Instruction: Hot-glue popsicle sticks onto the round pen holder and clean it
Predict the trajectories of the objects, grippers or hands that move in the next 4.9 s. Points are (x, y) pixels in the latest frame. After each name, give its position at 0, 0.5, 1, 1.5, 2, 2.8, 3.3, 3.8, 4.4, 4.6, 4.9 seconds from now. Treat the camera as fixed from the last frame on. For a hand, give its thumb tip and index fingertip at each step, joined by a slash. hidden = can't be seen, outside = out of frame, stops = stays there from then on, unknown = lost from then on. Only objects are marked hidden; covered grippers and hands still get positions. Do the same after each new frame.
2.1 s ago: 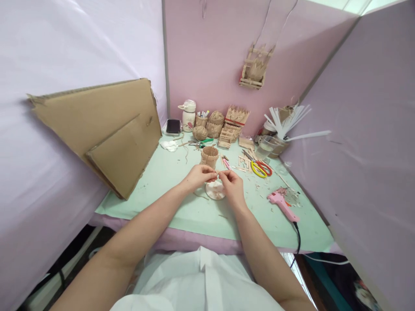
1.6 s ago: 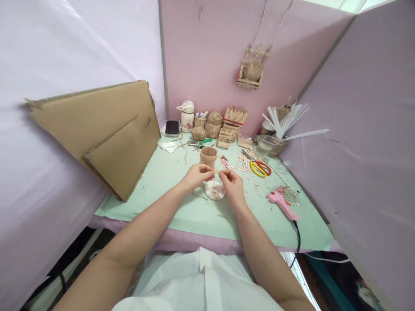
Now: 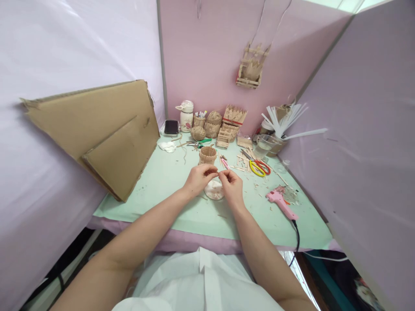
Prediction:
small wooden stick piece: (218, 173) (211, 164) (208, 168) (209, 170) (209, 172) (220, 187) (224, 179) (224, 177) (224, 177) (216, 168) (212, 167)
left hand: (217, 173)/(218, 171) (212, 165)/(210, 163) (209, 170)/(208, 165) (209, 173)/(208, 168) (208, 174)/(209, 171) (221, 189)/(227, 177) (226, 182)/(225, 174) (225, 181)/(228, 179) (225, 179)/(224, 174) (218, 170)/(216, 167) (212, 168)/(211, 164)
right hand: (220, 173)/(219, 176) (254, 182)/(252, 184) (281, 208)/(287, 204) (280, 211)/(287, 216) (281, 210)/(287, 212) (225, 186)/(222, 187) (228, 177)/(228, 180) (226, 178)/(225, 180) (235, 178)/(232, 181) (261, 187)/(260, 189) (281, 205)/(289, 206)

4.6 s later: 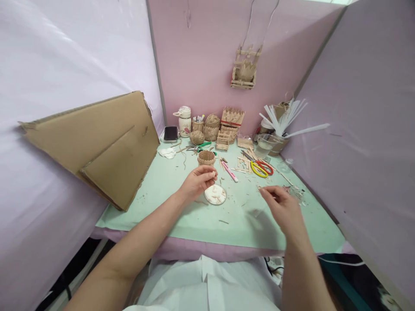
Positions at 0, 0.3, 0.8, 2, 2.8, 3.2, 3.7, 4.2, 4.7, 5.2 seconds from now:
pink hot glue gun: (283, 202) (282, 201) (283, 201) (256, 199) (247, 201) (247, 201) (247, 201) (246, 201) (272, 201) (275, 201)
small wooden stick piece: (214, 174) (210, 173) (208, 170) (210, 177) (214, 180) (214, 181) (214, 181) (213, 180) (211, 168) (207, 169)
left hand: (215, 175)/(214, 172) (209, 174)/(209, 170) (206, 170)/(206, 168) (209, 177)/(211, 170) (213, 182)/(214, 174) (213, 182)/(214, 174) (213, 182)/(214, 174) (213, 180)/(213, 173) (211, 175)/(210, 163) (207, 173)/(207, 159)
right hand: (261, 190)/(261, 193) (286, 207)/(295, 208) (284, 210)/(291, 217) (257, 201)/(241, 206) (246, 205)/(236, 213) (246, 206)/(237, 214) (245, 206)/(239, 216) (243, 208)/(237, 214) (269, 202)/(276, 206) (238, 181)/(237, 175)

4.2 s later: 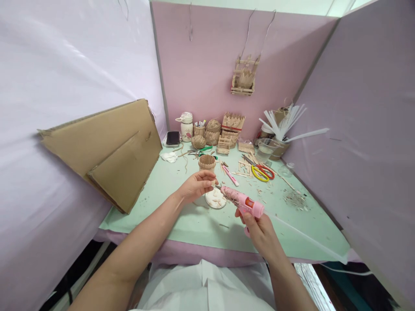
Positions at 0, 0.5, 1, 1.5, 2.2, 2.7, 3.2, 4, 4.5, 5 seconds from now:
round popsicle-stick pen holder: (207, 164) (207, 164) (207, 164) (204, 168) (218, 175) (219, 174) (220, 175) (209, 186) stops
pink hot glue gun: (244, 204) (272, 205) (274, 205) stops
small wooden stick piece: (213, 183) (211, 171) (207, 173) (201, 167) hidden hidden hidden hidden hidden hidden
left hand: (213, 184)/(214, 177) (212, 179)/(210, 167) (208, 176)/(208, 163) (202, 171)/(199, 158) (213, 172)/(220, 159) (213, 174)/(220, 160) (215, 174)/(219, 158) (212, 179)/(214, 173) (212, 180)/(215, 172) (213, 176)/(214, 171)
right hand: (242, 211)/(237, 217) (271, 206)/(278, 211) (238, 185)/(237, 178) (210, 165)/(210, 166) (220, 175)/(221, 176) (222, 175)/(222, 177) (222, 175)/(222, 176) (219, 179)/(220, 180) stops

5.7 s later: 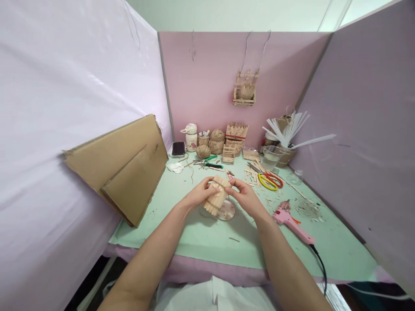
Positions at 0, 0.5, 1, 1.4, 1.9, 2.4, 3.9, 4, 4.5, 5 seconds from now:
round popsicle-stick pen holder: (217, 196) (221, 188) (210, 173) (208, 174) stops
left hand: (220, 189)/(219, 179) (224, 203)/(220, 174) (219, 187)/(203, 162) (216, 188)/(199, 162) (212, 179)/(195, 160) (224, 193)/(224, 193) (233, 212)/(233, 214) (232, 210)/(234, 210) (237, 199)/(236, 203) (234, 203)/(236, 207)
right hand: (226, 188)/(227, 189) (230, 184)/(228, 180) (268, 183)/(265, 181) (235, 196)/(233, 196) (231, 210)/(228, 212) (234, 200)/(231, 202) (234, 199)/(233, 199) (234, 198)/(234, 199) (236, 204)/(235, 201) (237, 207)/(233, 205)

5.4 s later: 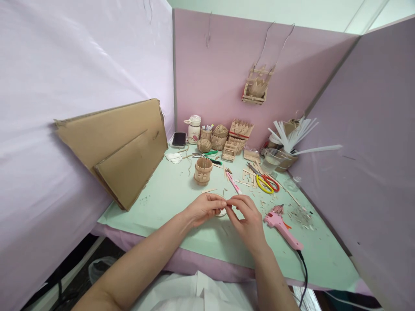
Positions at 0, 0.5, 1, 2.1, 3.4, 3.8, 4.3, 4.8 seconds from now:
pink hot glue gun: (279, 225) (279, 222) (276, 223) (251, 223) (249, 221) (250, 222) (248, 221) (278, 223)
small wooden stick piece: (226, 202) (207, 187) (212, 193) (214, 198) (216, 199) (216, 199) (215, 199) (212, 194)
left hand: (228, 204)/(230, 204) (209, 187)/(209, 188) (212, 192)/(212, 193) (214, 199)/(214, 197) (215, 201)/(216, 199) (215, 201)/(216, 200) (216, 200)/(215, 199) (213, 193)/(212, 192)
right hand: (228, 206)/(225, 205) (271, 219)/(273, 211) (275, 226)/(282, 222) (257, 232)/(243, 233) (256, 232)/(241, 232) (257, 231)/(241, 231) (255, 232)/(244, 235) (277, 223)/(281, 222)

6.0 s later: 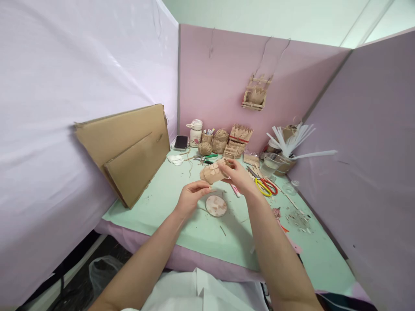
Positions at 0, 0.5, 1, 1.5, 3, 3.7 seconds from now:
round popsicle-stick pen holder: (215, 172) (223, 181) stops
small wooden stick piece: (210, 187) (217, 183) (218, 183) (220, 182) hidden hidden
left hand: (211, 189)/(210, 187) (216, 183)/(220, 183) (215, 182)/(219, 182) (216, 182)/(221, 180) (223, 189)/(218, 176) (223, 189)/(218, 175)
right hand: (219, 164)/(222, 160) (226, 183)/(229, 173) (225, 184)/(230, 174) (227, 182)/(229, 175) (226, 181)/(230, 171) (228, 182)/(230, 170)

